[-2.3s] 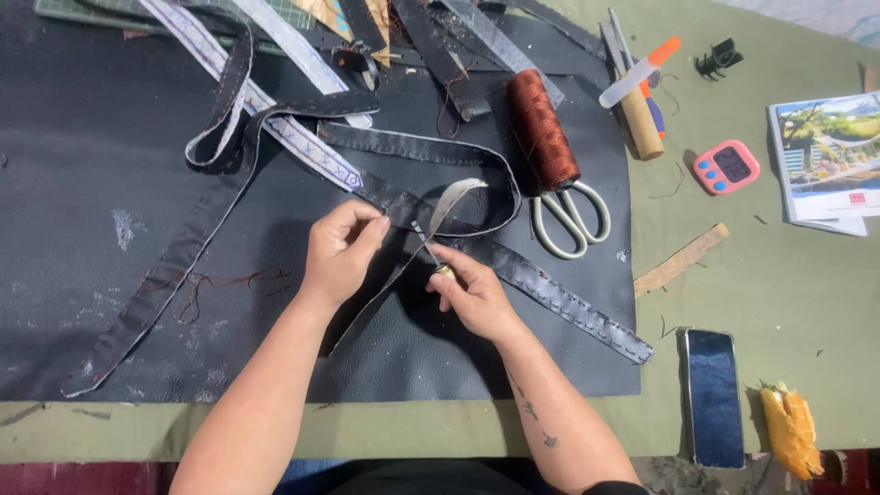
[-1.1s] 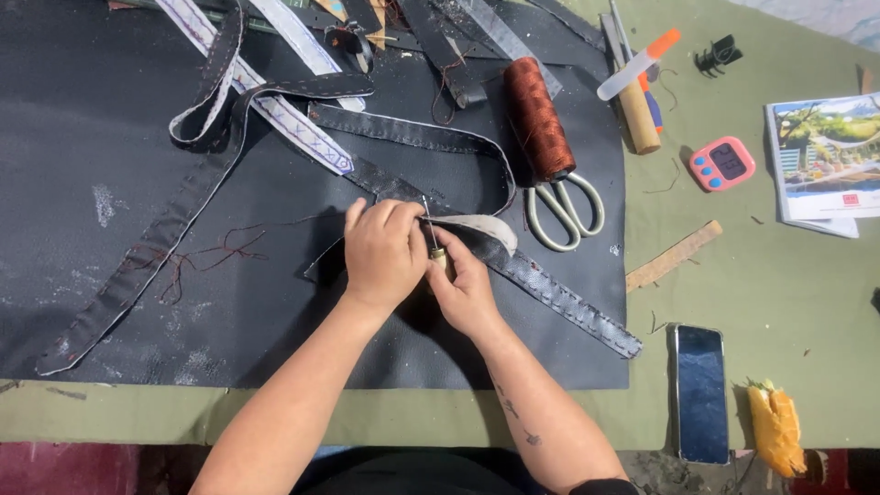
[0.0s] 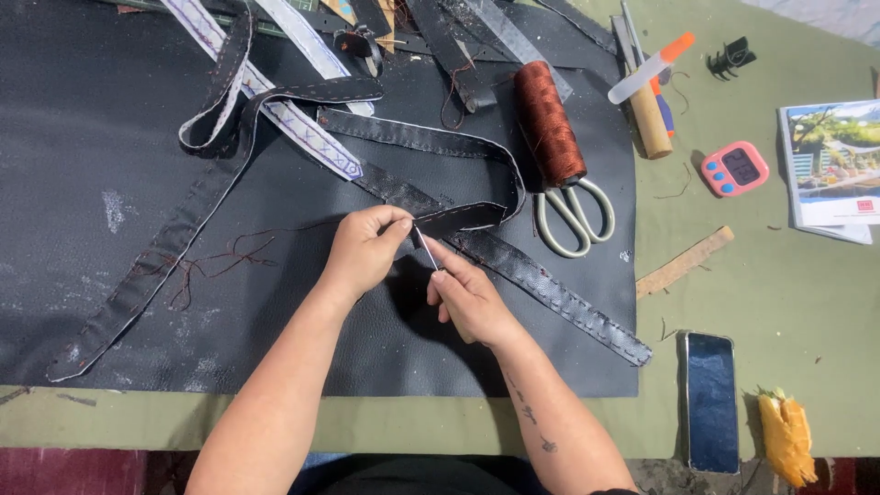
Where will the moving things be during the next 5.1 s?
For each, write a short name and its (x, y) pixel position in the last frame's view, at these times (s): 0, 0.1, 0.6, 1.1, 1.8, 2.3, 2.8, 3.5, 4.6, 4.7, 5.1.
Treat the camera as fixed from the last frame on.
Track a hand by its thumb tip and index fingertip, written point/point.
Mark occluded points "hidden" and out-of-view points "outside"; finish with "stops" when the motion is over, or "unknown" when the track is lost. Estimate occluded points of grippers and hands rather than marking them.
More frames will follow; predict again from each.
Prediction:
wooden-handled stitching awl: (440, 274) (439, 274) (439, 272) (438, 273) (450, 279) (453, 267) (483, 272) (497, 285) (497, 268) (485, 276) (430, 276)
short black leather strip with grey underside: (418, 227) (417, 227) (418, 227) (420, 232) (432, 222) (430, 222) (458, 236) (492, 267) (422, 227) stops
long loose brown thread: (227, 257) (227, 257) (227, 257) (227, 257) (227, 257) (227, 257) (227, 257) (245, 261) (224, 264) stops
left hand: (403, 221)/(417, 221) (403, 220)/(418, 220) (406, 216)/(419, 221) (407, 219)/(419, 221) (414, 219)/(425, 217) (412, 220)/(422, 214) (440, 247)/(444, 246) (462, 277)/(467, 284) (397, 223)/(411, 218) stops
right hand: (439, 276)/(423, 238) (438, 276)/(423, 238) (440, 276)/(425, 239) (436, 281)/(427, 239) (452, 274)/(438, 238) (440, 275)/(441, 249) (470, 253)/(467, 230) (511, 244)/(503, 239) (514, 237)/(503, 221) (494, 248)/(481, 226) (429, 283)/(421, 244)

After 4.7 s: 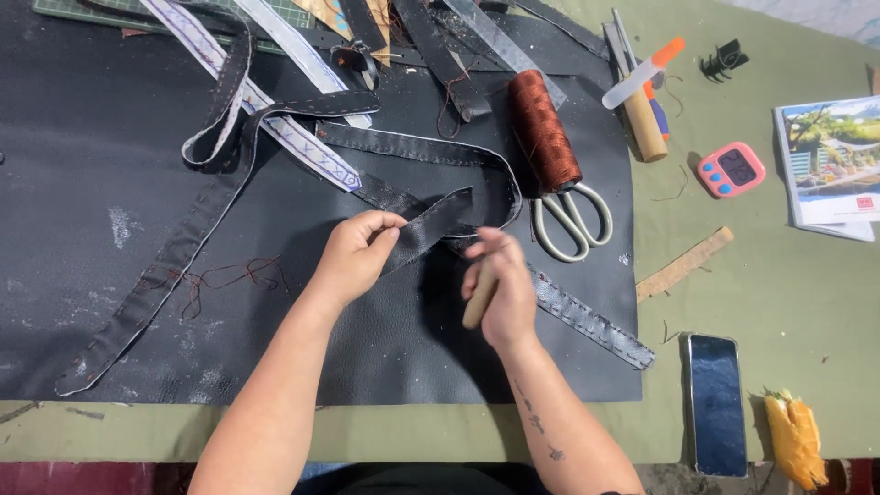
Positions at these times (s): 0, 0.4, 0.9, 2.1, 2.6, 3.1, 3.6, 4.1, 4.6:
wooden-handled stitching awl: (485, 282) (431, 284) (436, 298) (453, 291) (453, 296) (456, 294) (448, 302) (449, 311) (455, 309)
short black leather strip with grey underside: (415, 238) (416, 235) (414, 237) (444, 245) (440, 249) (447, 241) (441, 251) (449, 260) (446, 260)
left hand: (392, 232)/(405, 226) (394, 234)/(408, 229) (396, 236)/(412, 228) (432, 250)/(440, 249) (413, 230)/(424, 236) (390, 229)/(394, 225) (430, 258)/(429, 250) (436, 264)/(434, 265) (431, 252)/(436, 264)
right hand: (493, 254)/(481, 232) (430, 290)/(422, 252) (430, 288)/(417, 257) (452, 275)/(442, 264) (447, 275)/(436, 271) (452, 269)/(439, 262) (446, 288)/(432, 273) (448, 298)/(435, 283) (451, 298)/(432, 269)

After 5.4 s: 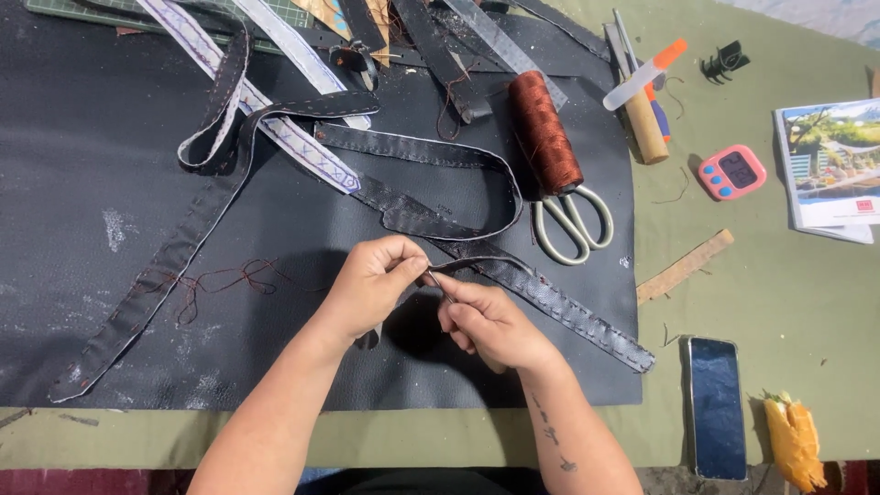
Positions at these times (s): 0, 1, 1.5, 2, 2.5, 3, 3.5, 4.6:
wooden-handled stitching awl: (452, 304) (452, 285) (450, 290) (458, 291) (519, 307) (682, 410) hidden (709, 459)
short black leather strip with grey underside: (433, 269) (429, 263) (434, 261) (441, 265) (434, 239) (417, 233) (385, 214) (394, 222)
long loose brown thread: (227, 279) (227, 279) (227, 279) (229, 277) (293, 282) (556, 299) (561, 322) (484, 348)
left hand: (426, 256)/(436, 267) (432, 248)/(439, 261) (425, 241)/(431, 260) (427, 244)/(434, 266) (418, 242)/(425, 246) (400, 232)/(412, 235) (367, 210)/(381, 214) (384, 224)/(389, 234)
right hand: (454, 308)/(430, 271) (449, 295)/(437, 272) (446, 293)/(434, 297) (450, 282)/(446, 305) (522, 271)/(499, 279) (739, 375)/(706, 373) (790, 471)/(772, 454) (641, 456)/(612, 359)

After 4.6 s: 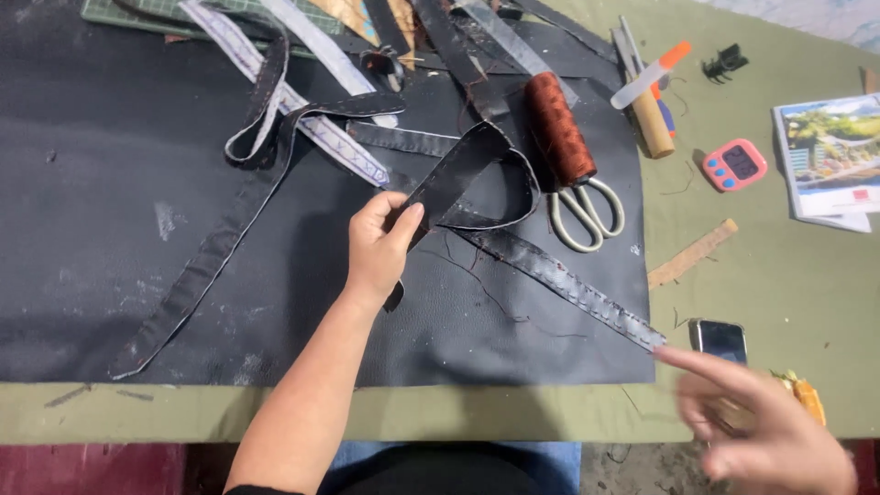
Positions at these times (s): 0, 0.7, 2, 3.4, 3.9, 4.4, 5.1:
wooden-handled stitching awl: (725, 412) (504, 253) (505, 287) (454, 259) (452, 262) (453, 261) (449, 268)
short black leather strip with grey underside: (428, 206) (463, 225) (489, 260) (436, 220) stops
long loose brown thread: (516, 316) hidden hidden (489, 243) stops
left hand: (419, 208)/(422, 217) (444, 234)/(443, 195) (464, 242)/(480, 228) (415, 225)/(422, 214) (410, 230)/(421, 218) (411, 232)/(424, 218) (420, 227)/(419, 233)
right hand: (662, 415)/(631, 328) (466, 255)/(486, 201) (486, 244)/(490, 252) (454, 265)/(442, 230) (454, 270)/(440, 239) (457, 268)/(440, 239) (451, 274)/(437, 248)

